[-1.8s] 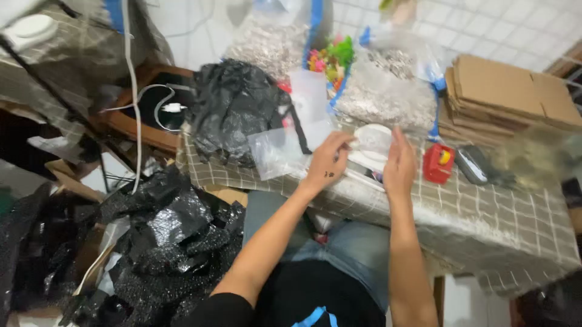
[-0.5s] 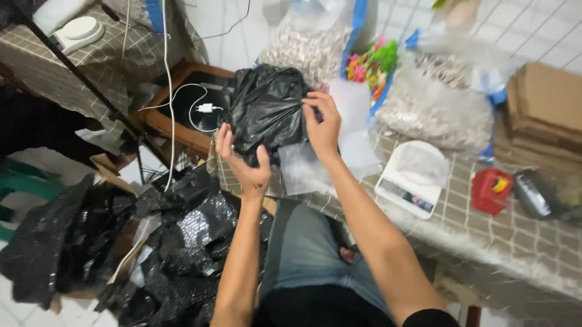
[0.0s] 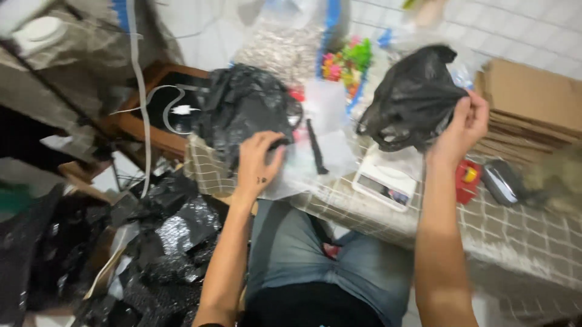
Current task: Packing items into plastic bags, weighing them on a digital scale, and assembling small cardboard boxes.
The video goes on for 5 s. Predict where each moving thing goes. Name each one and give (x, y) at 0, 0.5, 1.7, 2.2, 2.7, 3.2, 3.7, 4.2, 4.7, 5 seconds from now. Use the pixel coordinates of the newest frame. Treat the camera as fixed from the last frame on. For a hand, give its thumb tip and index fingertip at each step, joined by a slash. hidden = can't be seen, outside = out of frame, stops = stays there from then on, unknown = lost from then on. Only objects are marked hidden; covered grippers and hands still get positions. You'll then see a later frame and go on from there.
small black plastic bag: (414, 100) (406, 133) (404, 140) (390, 121) (395, 140) (398, 143) (418, 136) (403, 137) (398, 127) (390, 131)
left hand: (283, 148)/(283, 136) (396, 141)/(395, 129) (390, 141)/(401, 136) (357, 115)/(363, 124) (395, 149)/(399, 142) (393, 137)/(396, 135) (393, 143)/(408, 135) (380, 127)/(400, 128) (391, 132)/(394, 110) (372, 133)/(379, 107)
right hand: (466, 99)/(464, 97) (429, 131)/(426, 129) (417, 147)/(425, 134) (441, 143)/(444, 134) (416, 151)/(412, 141) (416, 141)/(416, 138) (451, 148)/(452, 148) (420, 147)/(420, 142) (419, 125)/(415, 115) (406, 129)/(407, 124)

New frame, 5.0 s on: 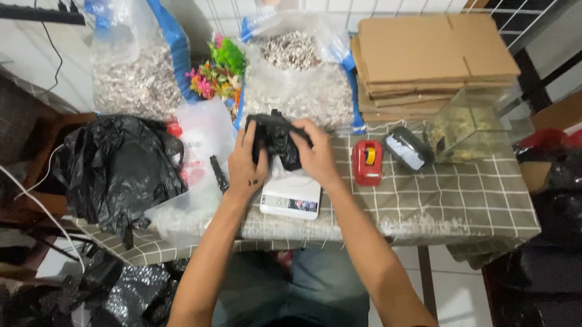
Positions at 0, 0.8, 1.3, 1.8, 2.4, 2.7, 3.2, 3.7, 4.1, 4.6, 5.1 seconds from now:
small black plastic bag: (277, 138) (280, 131) (286, 119) (282, 126) (264, 120) (274, 121) (283, 121) (278, 120) (273, 126) (284, 127) (282, 123)
left hand: (261, 146)/(254, 120) (277, 149)/(259, 125) (280, 128)/(278, 119) (252, 126)/(261, 118) (249, 117)/(244, 98) (254, 124)/(249, 95) (246, 117)/(247, 98) (251, 119)/(261, 113) (255, 117)/(260, 121) (254, 115)/(254, 110) (257, 123)/(262, 114)
right hand: (292, 132)/(291, 126) (297, 129)/(295, 110) (302, 123)/(310, 100) (306, 120)/(301, 107) (273, 131)/(280, 103) (293, 116)/(291, 91) (313, 108)/(308, 97) (299, 116)/(294, 99) (276, 131)/(283, 97) (305, 105)/(301, 96) (300, 117)/(303, 95)

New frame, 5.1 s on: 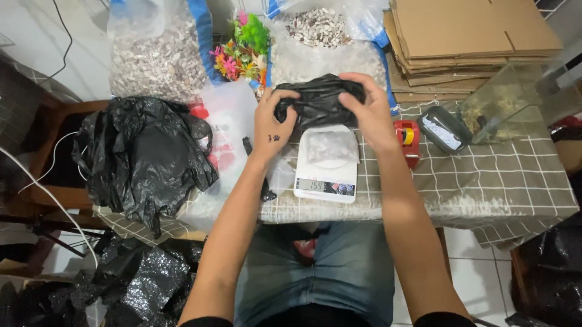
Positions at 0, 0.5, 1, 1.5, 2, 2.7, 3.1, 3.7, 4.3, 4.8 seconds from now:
small black plastic bag: (319, 104) (325, 97) (326, 92) (325, 95) (304, 88) (339, 118) (326, 139) (323, 142) (337, 127) (338, 135)
small clear packet of gravel: (329, 145) (329, 145) (329, 145) (329, 145) (329, 145) (392, 96) (313, 118) (318, 129) (328, 132) (325, 134)
left hand: (291, 104)/(298, 94) (287, 115)/(300, 73) (290, 115)/(307, 85) (288, 110)/(307, 90) (278, 100)/(279, 78) (312, 126)/(318, 120) (299, 128)/(298, 113) (296, 130)/(314, 119) (309, 127)/(316, 132) (308, 129)/(314, 134)
right hand: (338, 97)/(343, 73) (347, 86)/(348, 74) (332, 96)/(352, 62) (339, 89)/(358, 57) (326, 138)/(322, 118) (384, 95)/(418, 68) (319, 115)/(314, 103) (326, 110)/(323, 107) (399, 75)/(414, 53) (365, 140)/(357, 117)

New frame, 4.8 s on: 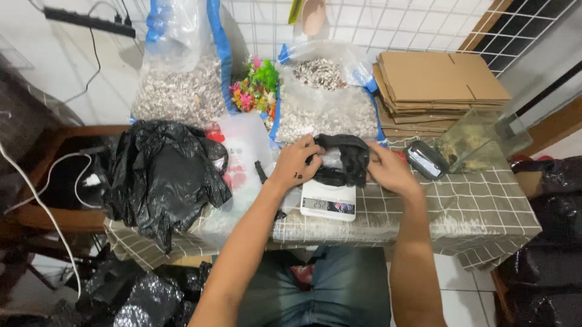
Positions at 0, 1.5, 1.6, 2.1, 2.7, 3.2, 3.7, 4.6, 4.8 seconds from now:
small black plastic bag: (342, 160) (330, 134) (329, 138) (340, 125) (327, 137) (318, 139) (331, 130) (295, 105) (308, 112)
left hand: (317, 154)/(321, 159) (312, 149)/(294, 106) (314, 151)/(309, 116) (300, 128)/(287, 112) (296, 131)/(305, 137) (306, 137)/(303, 129) (319, 133)/(314, 129) (270, 124)/(265, 125) (285, 116)/(277, 119)
right hand: (365, 165)/(358, 146) (373, 143)/(379, 120) (359, 149)/(355, 121) (377, 96)/(386, 97) (348, 129)/(355, 116) (341, 127)/(339, 115) (358, 110)/(365, 97) (324, 124)/(328, 118) (341, 117)/(344, 111)

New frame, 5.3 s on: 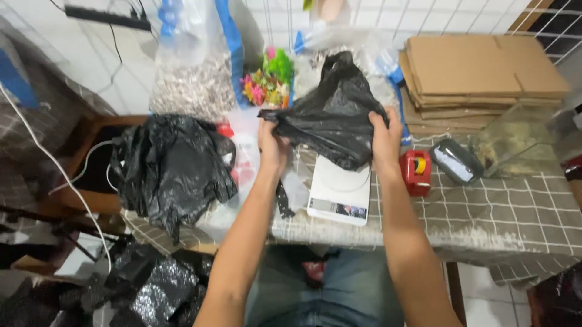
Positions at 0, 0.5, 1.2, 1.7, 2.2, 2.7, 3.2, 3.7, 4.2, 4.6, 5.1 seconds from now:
small black plastic bag: (332, 116) (344, 101) (355, 85) (339, 104) (322, 137) (315, 140) (314, 152) (350, 90) (328, 90) (318, 91) (319, 103)
left hand: (277, 117)/(274, 110) (275, 111)/(274, 96) (343, 110)/(332, 116) (328, 66)/(304, 31) (331, 104)/(321, 92) (264, 79)/(253, 70) (311, 121)/(296, 118) (273, 87)/(284, 104) (318, 116)/(311, 133) (310, 119)/(312, 123) (311, 113)/(307, 99)
right hand: (368, 113)/(369, 113) (384, 106)/(385, 108) (381, 108)/(388, 103) (371, 111)/(375, 104) (338, 135)/(342, 118) (348, 114)/(341, 116) (351, 112)/(344, 117) (414, 102)/(408, 111) (360, 111)/(366, 110) (354, 116)/(363, 101) (352, 119)/(354, 104)

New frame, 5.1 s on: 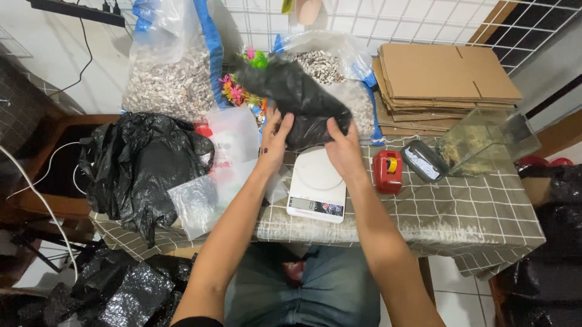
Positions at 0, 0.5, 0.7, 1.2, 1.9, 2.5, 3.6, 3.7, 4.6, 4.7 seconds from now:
small black plastic bag: (298, 103) (316, 107) (321, 103) (309, 95) (296, 120) (321, 90) (303, 84) (313, 80) (295, 83) (291, 85)
left hand: (291, 112)/(286, 99) (297, 124)/(296, 127) (304, 113)/(305, 124) (291, 113)/(294, 121) (241, 105)/(232, 84) (321, 128)/(320, 113) (299, 118)/(303, 115) (297, 116)/(300, 112) (286, 113)/(285, 105) (284, 111)/(283, 105)
right hand: (330, 119)/(331, 105) (343, 111)/(355, 111) (365, 105)/(375, 95) (327, 117)/(325, 124) (326, 115)/(321, 121) (362, 108)/(356, 101) (348, 93)/(355, 90) (357, 102)/(369, 98) (322, 115)/(332, 95) (314, 118)/(328, 95)

